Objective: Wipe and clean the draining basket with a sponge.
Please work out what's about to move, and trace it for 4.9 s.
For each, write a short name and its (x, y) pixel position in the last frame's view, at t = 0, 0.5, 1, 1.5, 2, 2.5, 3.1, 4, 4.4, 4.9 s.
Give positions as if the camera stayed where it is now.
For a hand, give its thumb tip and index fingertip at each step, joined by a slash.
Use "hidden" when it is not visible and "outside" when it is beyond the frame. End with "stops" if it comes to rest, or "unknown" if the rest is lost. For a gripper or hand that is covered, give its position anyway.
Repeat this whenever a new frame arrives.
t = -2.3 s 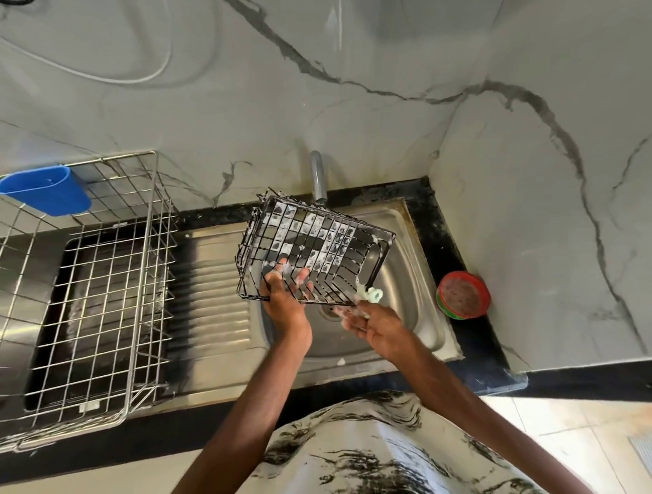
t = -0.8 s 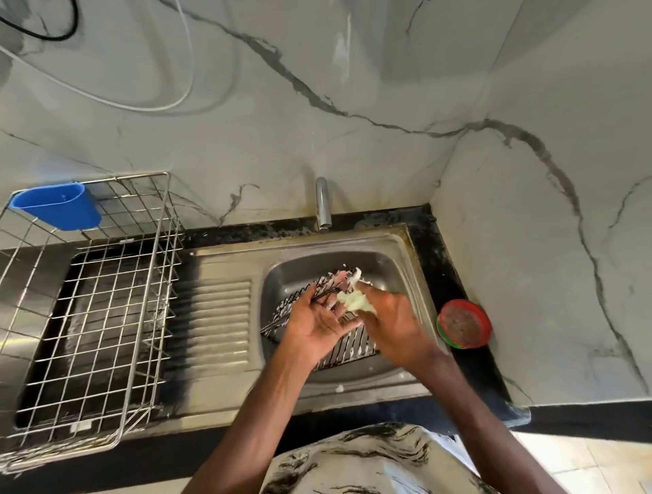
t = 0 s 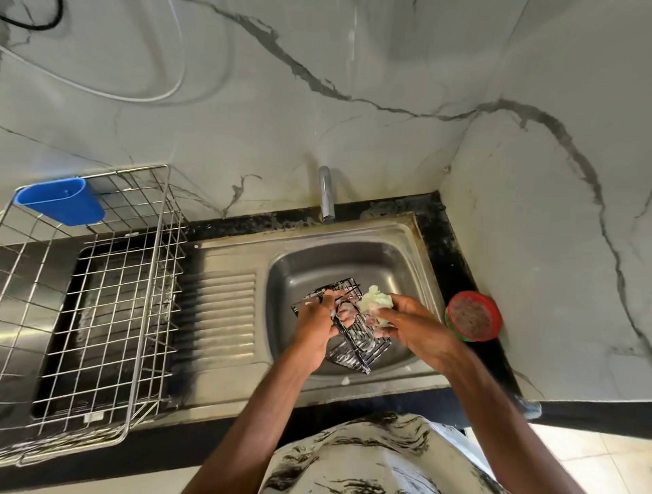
black wire draining basket: (344, 326) (356, 325) (351, 333) (356, 328) (358, 324) (351, 310) (347, 306) (337, 304) (339, 306) (339, 314)
pale green sponge: (375, 301) (366, 290) (345, 287) (363, 273) (367, 275) (351, 279) (360, 292) (359, 296) (357, 308) (367, 307)
left hand: (331, 298)/(348, 301) (329, 300)/(339, 301) (341, 306)/(348, 300) (346, 310)/(351, 285) (344, 300)/(345, 281) (337, 281)/(339, 283) (322, 282)/(326, 283) (301, 279)/(301, 279) (303, 281)/(305, 276) (307, 279)/(314, 272)
right hand: (372, 312)/(365, 303) (374, 297)/(366, 280) (359, 297)/(341, 287) (385, 283)/(359, 268) (396, 301)/(371, 279) (384, 300)/(358, 285) (387, 313)/(369, 301) (380, 314)/(354, 300) (376, 318)/(357, 305) (372, 313)/(362, 294)

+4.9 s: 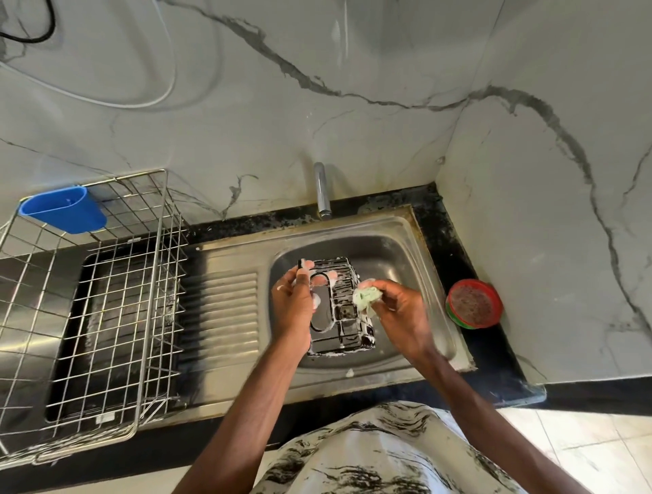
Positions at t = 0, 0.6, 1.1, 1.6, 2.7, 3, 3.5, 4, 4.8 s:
black wire draining basket: (338, 306) (351, 298) (341, 300) (348, 296) (348, 286) (346, 287) (345, 285) (343, 276) (335, 283)
pale green sponge: (366, 297) (365, 281) (331, 255) (348, 253) (408, 252) (371, 259) (399, 268) (345, 287) (402, 283)
left hand: (306, 273)/(312, 265) (298, 270)/(300, 263) (304, 267)/(307, 262) (298, 264)/(301, 259) (283, 261)/(289, 253) (291, 258)/(292, 255) (281, 259)/(284, 256) (281, 259)/(286, 253) (274, 269)/(273, 262)
right hand: (371, 303)/(361, 285) (373, 293)/(361, 269) (351, 270)/(331, 243) (366, 278)/(349, 262) (423, 272)/(411, 252) (380, 275)/(370, 262) (413, 281)/(401, 268) (363, 306)/(349, 296) (415, 297)/(405, 286)

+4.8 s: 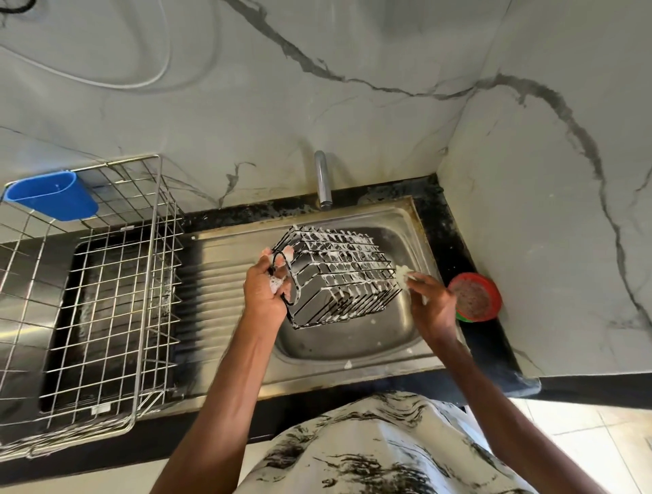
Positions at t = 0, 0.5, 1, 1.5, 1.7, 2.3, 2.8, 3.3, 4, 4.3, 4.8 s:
black wire draining basket: (336, 276) (323, 277) (329, 283) (338, 268) (338, 271) (335, 259) (323, 269) (330, 257) (338, 259) (338, 268) (343, 264)
pale green sponge: (403, 276) (335, 281) (406, 288) (410, 276) (415, 265) (410, 248) (411, 236) (308, 281) (304, 280) (363, 251) (320, 267)
left hand: (274, 261)/(273, 254) (272, 261)/(272, 256) (268, 278)/(263, 262) (271, 287)/(274, 275) (274, 294)/(284, 285) (265, 275)/(289, 284) (268, 270)/(284, 293) (288, 267)/(305, 296) (299, 269)/(316, 285) (302, 264)/(316, 291) (299, 265)/(313, 291)
right hand: (416, 290)/(407, 280) (353, 285)/(336, 274) (407, 294)/(403, 290) (410, 288)/(409, 280) (408, 263)/(409, 262) (406, 251)/(403, 245) (409, 245)/(411, 231) (325, 287)/(306, 277) (320, 284)/(302, 278) (385, 264)/(371, 253) (337, 274)/(317, 264)

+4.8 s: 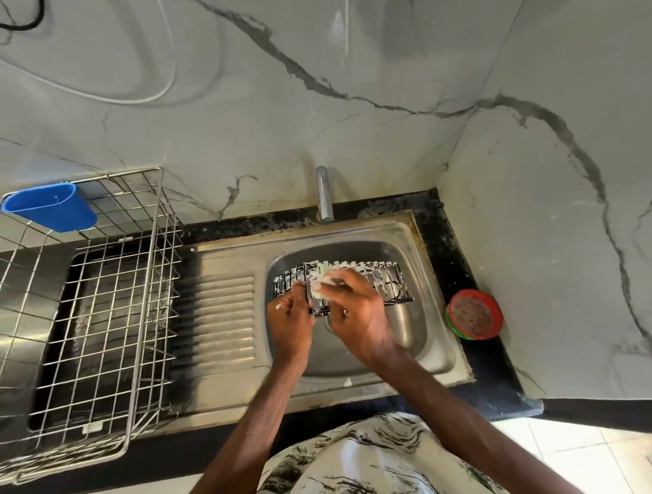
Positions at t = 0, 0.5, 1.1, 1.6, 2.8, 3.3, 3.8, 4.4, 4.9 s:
black wire draining basket: (344, 282) (338, 285) (330, 281) (330, 276) (326, 272) (336, 277) (324, 273) (325, 272) (329, 290)
pale green sponge: (322, 286) (369, 274) (411, 270) (370, 262) (364, 246) (386, 250) (372, 274) (381, 268) (365, 274)
left hand: (300, 283)/(314, 310) (300, 281)/(311, 307) (263, 281)/(271, 281) (276, 291)/(279, 299) (311, 295)/(322, 290) (310, 297)/(323, 287) (302, 294)/(313, 287) (287, 285)/(296, 278) (277, 294)/(282, 338)
right hand: (338, 293)/(319, 283) (384, 286)/(366, 273) (413, 281)/(406, 264) (374, 273)/(364, 255) (389, 262)/(368, 237) (408, 265)/(387, 239) (399, 278)/(376, 268) (367, 281)/(374, 262) (360, 282)/(369, 267)

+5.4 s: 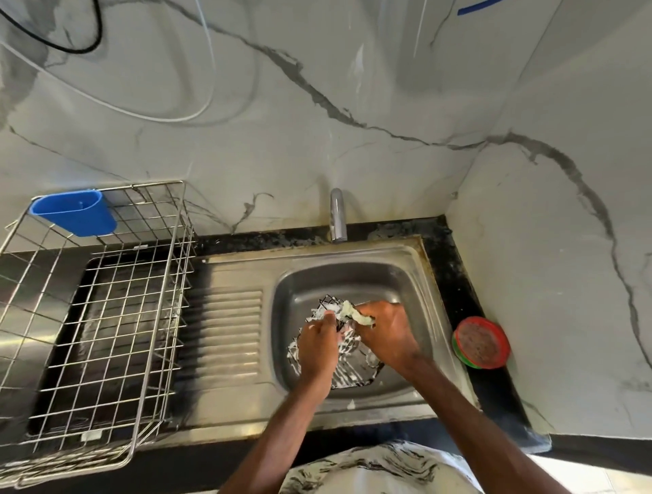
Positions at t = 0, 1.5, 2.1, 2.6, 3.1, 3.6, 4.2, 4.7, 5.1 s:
black wire draining basket: (342, 346) (354, 311) (345, 308) (343, 322) (346, 330) (332, 307) (335, 309) (340, 313) (326, 314)
pale green sponge: (356, 314) (357, 309) (373, 296) (375, 307) (388, 335) (349, 280) (346, 274) (375, 314) (374, 327)
left hand: (328, 311)/(341, 336) (331, 299)/(321, 332) (325, 312)/(312, 336) (357, 355)/(336, 367) (361, 363)/(335, 371) (351, 345)/(330, 353) (352, 353)/(331, 352) (355, 354)/(332, 353) (345, 342)/(319, 348)
right hand: (358, 327)/(349, 321) (386, 325)/(365, 311) (385, 307)/(368, 290) (392, 307)/(379, 293) (403, 340)/(389, 328) (354, 285)/(343, 272) (355, 278)/(345, 264) (386, 317)/(368, 305) (391, 331)/(369, 314)

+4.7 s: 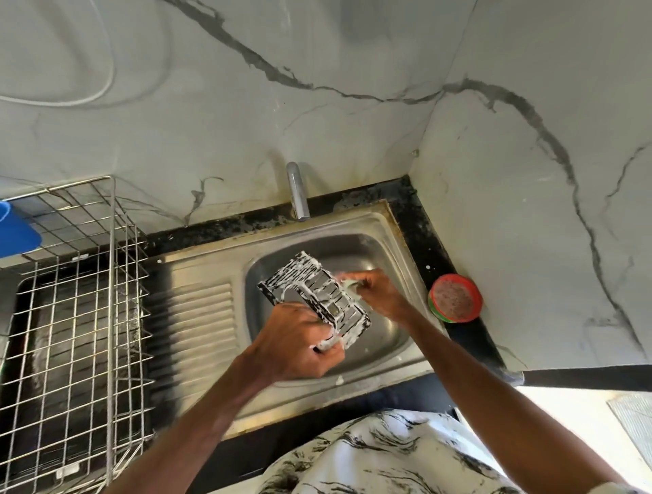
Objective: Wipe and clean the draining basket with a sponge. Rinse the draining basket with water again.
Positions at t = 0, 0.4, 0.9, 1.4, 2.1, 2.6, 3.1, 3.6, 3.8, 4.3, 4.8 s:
black wire draining basket: (314, 299) (298, 303) (291, 326) (318, 335) (355, 307) (324, 303) (307, 299) (338, 302) (334, 301) (313, 285) (311, 272)
pale green sponge: (350, 288) (352, 304) (338, 296) (410, 291) (448, 295) stops
left hand: (335, 339)/(311, 343) (322, 329)/(296, 339) (310, 331)/(280, 350) (314, 292)/(294, 331) (337, 276)/(344, 291) (291, 270)/(302, 280) (242, 274)/(253, 281) (293, 239)/(301, 212) (294, 244)/(303, 232) (272, 244)/(277, 219) (301, 251)/(317, 254)
right hand: (362, 291)/(342, 282) (368, 306)/(344, 293) (357, 312)/(331, 298) (417, 294)/(421, 291) (448, 304)/(456, 288) (357, 300)/(377, 289) (354, 280)/(351, 291) (370, 282)/(379, 282) (371, 269)/(383, 273) (346, 267)/(355, 276) (308, 259)/(319, 263)

